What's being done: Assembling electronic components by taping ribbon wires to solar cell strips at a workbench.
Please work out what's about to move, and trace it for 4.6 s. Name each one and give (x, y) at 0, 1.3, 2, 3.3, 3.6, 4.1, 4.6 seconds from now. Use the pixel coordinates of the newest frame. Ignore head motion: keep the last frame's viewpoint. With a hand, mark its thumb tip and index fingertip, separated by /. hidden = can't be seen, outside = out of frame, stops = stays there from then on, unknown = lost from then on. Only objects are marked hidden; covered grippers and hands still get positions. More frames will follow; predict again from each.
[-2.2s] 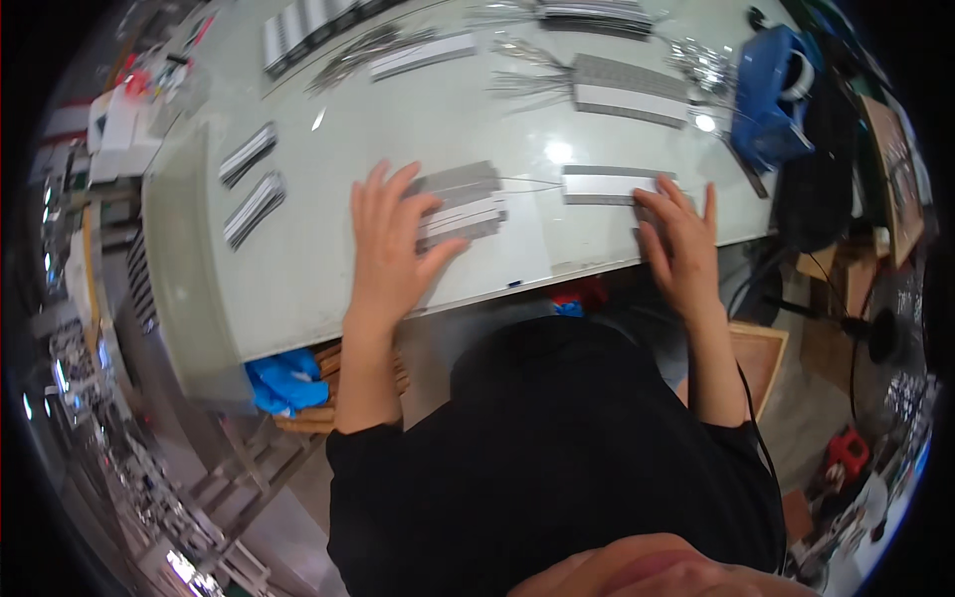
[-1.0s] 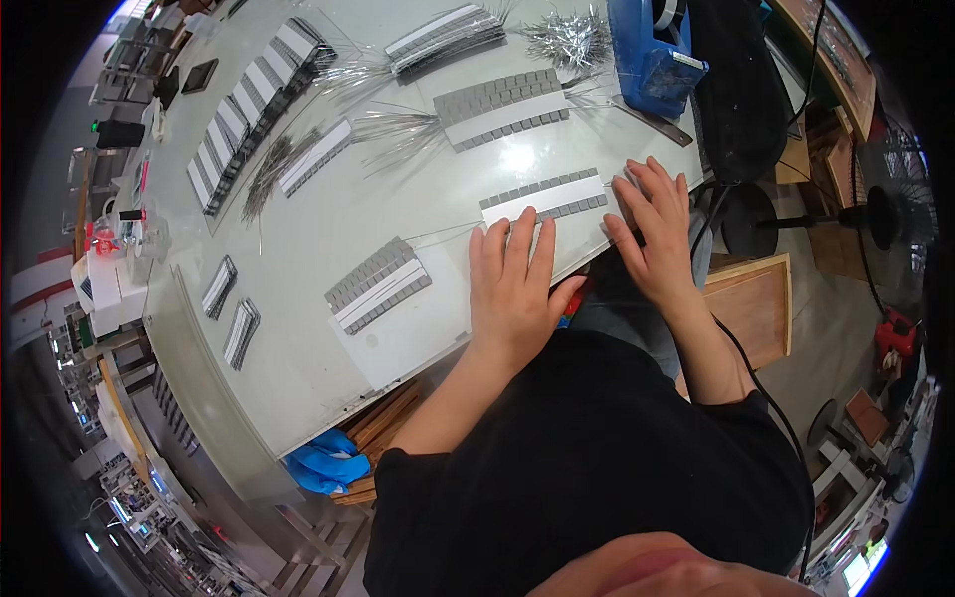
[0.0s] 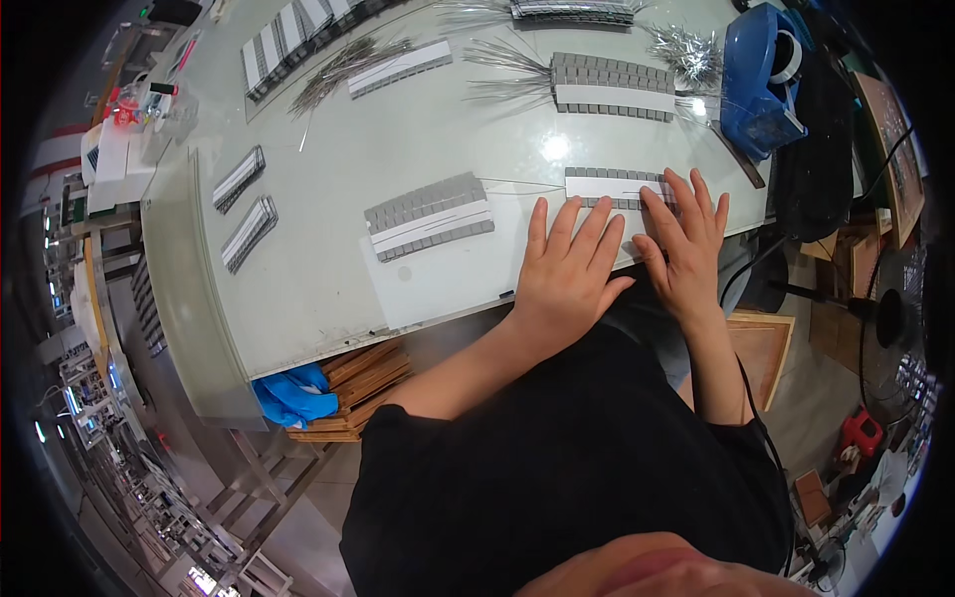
piece of clear tape: hidden hidden hidden (793, 139) (673, 204) (660, 205) hidden
left hand: (621, 283)/(616, 224) (612, 279)/(614, 223) (635, 281)/(650, 221) (636, 280)/(648, 226) (636, 282)/(648, 229) (636, 279)/(646, 229) (641, 277)/(653, 225)
right hand: (634, 237)/(644, 194) (653, 193)/(666, 198) (656, 197)/(669, 195) (786, 146)/(808, 156) (683, 202)/(682, 191) (666, 206)/(669, 204) (668, 191)/(685, 174)

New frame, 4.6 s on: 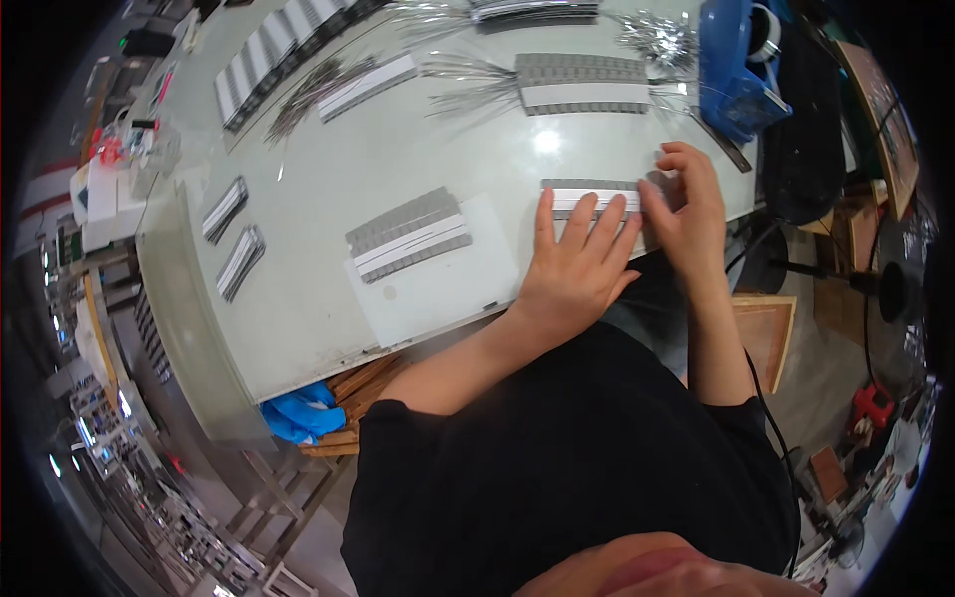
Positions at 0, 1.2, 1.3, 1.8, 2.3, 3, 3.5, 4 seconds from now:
solar cell strip with grey and white back: (600, 200) (423, 258) (414, 257) stops
solar cell strip with grey and white back: hidden (579, 100) (579, 100) (585, 109) (594, 187) stops
left hand: (627, 276)/(633, 223) (455, 284)/(434, 247) (440, 283)/(418, 247) (530, 288)/(533, 244) (583, 260)/(591, 217) (591, 273)/(590, 218) (592, 273)/(587, 218) (599, 274)/(587, 222)
right hand: (647, 185)/(663, 166) (647, 153)/(655, 123) (633, 143)/(638, 108) (608, 124)/(597, 93) (600, 195)/(604, 146) (669, 230)/(689, 201) (644, 231)/(660, 191) (609, 238)/(619, 187)

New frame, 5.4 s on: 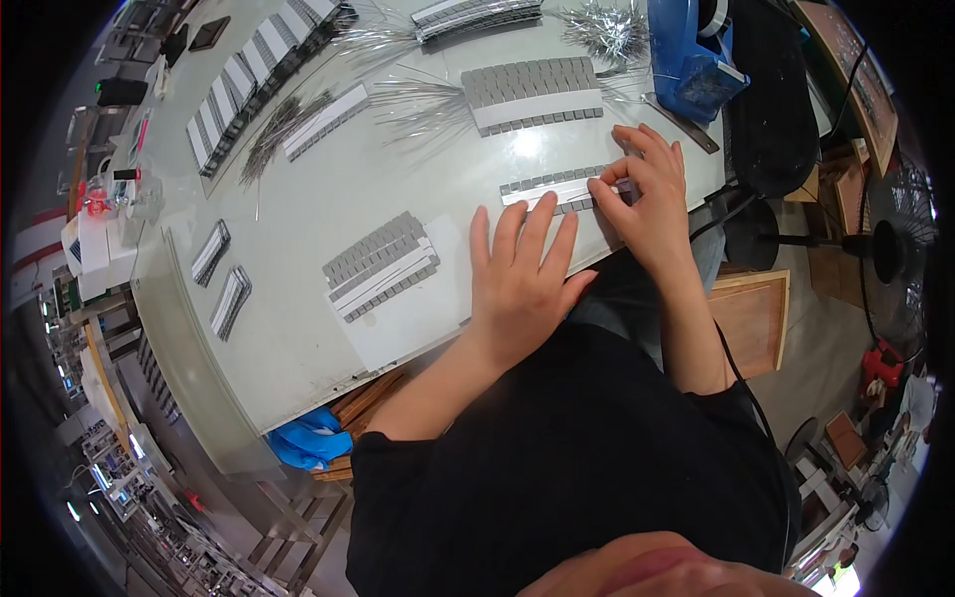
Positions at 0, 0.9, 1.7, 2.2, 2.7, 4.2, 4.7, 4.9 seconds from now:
piece of clear tape: hidden hidden hidden (718, 55) (709, 118) (596, 187) (627, 152) (622, 159)
left hand: (580, 274)/(568, 219) (583, 256)/(566, 197) (595, 263)/(589, 205) (596, 264)/(591, 206) (596, 260)/(590, 204) (603, 266)/(599, 211) stops
right hand: (596, 185)/(609, 182) (597, 182)/(614, 175) (735, 127)/(754, 119) (724, 56)/(737, 43) (707, 116)/(727, 118) (604, 184)/(612, 173) (631, 156)/(631, 150) (630, 160)/(629, 151)

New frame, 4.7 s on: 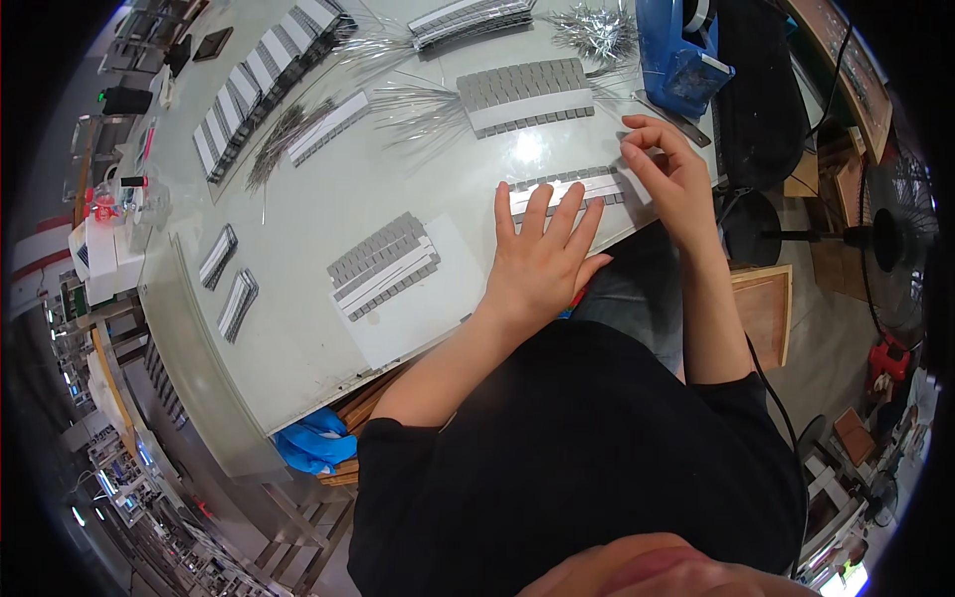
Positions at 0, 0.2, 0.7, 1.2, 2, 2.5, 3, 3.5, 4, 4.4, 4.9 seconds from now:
pink-handled thread snips: hidden hidden hidden hidden hidden hidden hidden hidden (769, 167) (725, 344) (692, 259)
black mesh bag: (761, 104) (761, 104) (761, 104) (761, 104) (761, 104) (761, 104) (766, 99) (777, 105) (776, 113) (765, 134) (765, 134)
piece of clear tape: (621, 149) (616, 157) (592, 167) (612, 160) hidden hidden hidden hidden hidden hidden hidden
left hand: (601, 260)/(595, 207) (601, 260)/(595, 208) (602, 261)/(596, 206) (601, 263)/(597, 210) (567, 261)/(570, 219) (611, 253)/(624, 240) (716, 187)/(703, 178) (720, 161)/(713, 169) (728, 183)/(713, 184) (705, 267)/(695, 255) (579, 216)/(573, 177)
right hand: (625, 153)/(625, 147) (624, 158)/(624, 148) (601, 165)/(601, 157) (615, 169)/(622, 154) (809, 207)/(833, 214) (664, 355)/(666, 359) (794, 147)/(794, 144) (787, 152)/(792, 151) (773, 180)/(774, 175) (720, 350)/(722, 343) (669, 270)/(656, 220)

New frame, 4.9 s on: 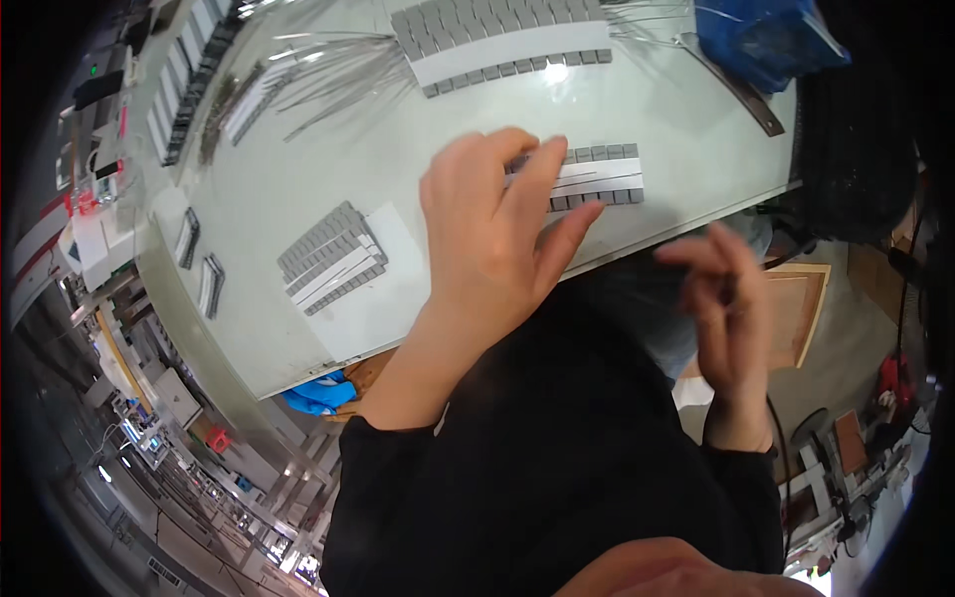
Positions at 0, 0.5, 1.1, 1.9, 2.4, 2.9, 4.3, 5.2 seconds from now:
solar cell strip with grey and white back: (567, 179) (568, 193) (555, 214) (541, 216) (541, 216) (541, 216) (587, 274) (568, 362)
pink-handled thread snips: (725, 290) (666, 194) (641, 198) (629, 192) (630, 192) (674, 143) (725, 215) (752, 263)
left hand: (576, 205)/(569, 155) (587, 216)/(580, 166) (582, 229)/(576, 185) (585, 226)/(581, 176) unknown
right hand: (692, 291)/(688, 226) (665, 221)/(665, 161) (647, 218)/(635, 170) (637, 210)/(620, 167) (636, 210)/(621, 167) (670, 169)/(654, 133) (692, 185)/(652, 213) (649, 274)/(637, 261)

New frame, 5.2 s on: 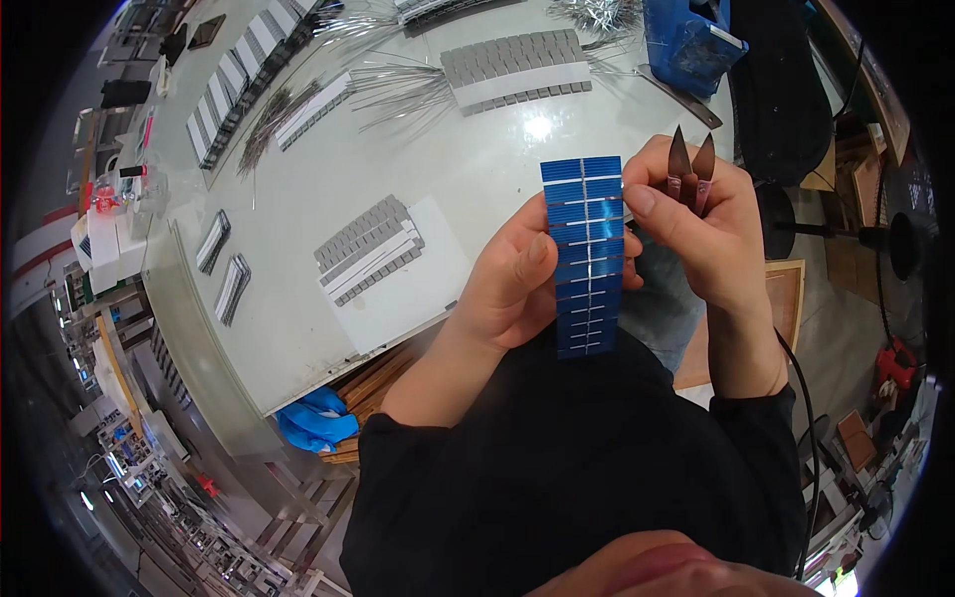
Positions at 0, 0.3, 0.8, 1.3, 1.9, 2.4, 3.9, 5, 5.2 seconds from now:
solar cell strip with grey and white back: (586, 254) (584, 255) (581, 256) (578, 246) (593, 244) (587, 251) (372, 289) (371, 245) (378, 236)
pink-handled thread snips: (689, 176) (684, 180) (683, 178) (697, 201) (680, 201) (674, 194) (643, 305) (809, 86) (827, 110)
left hand: (530, 242)/(604, 193) (530, 240)/(607, 197) (520, 235)/(605, 198) (530, 259)/(598, 190) (563, 271)/(598, 198) (538, 247)/(610, 211) (403, 316)/(350, 239) (377, 270)/(356, 226) (382, 262)/(364, 220)
right hand: (627, 194)/(620, 193) (623, 196)/(619, 196) (628, 200)/(618, 201) (635, 198)/(643, 191) (637, 206)/(637, 203) (633, 207)/(635, 206) (623, 321)/(619, 307) (812, 88)/(817, 84) (830, 96)/(831, 94)

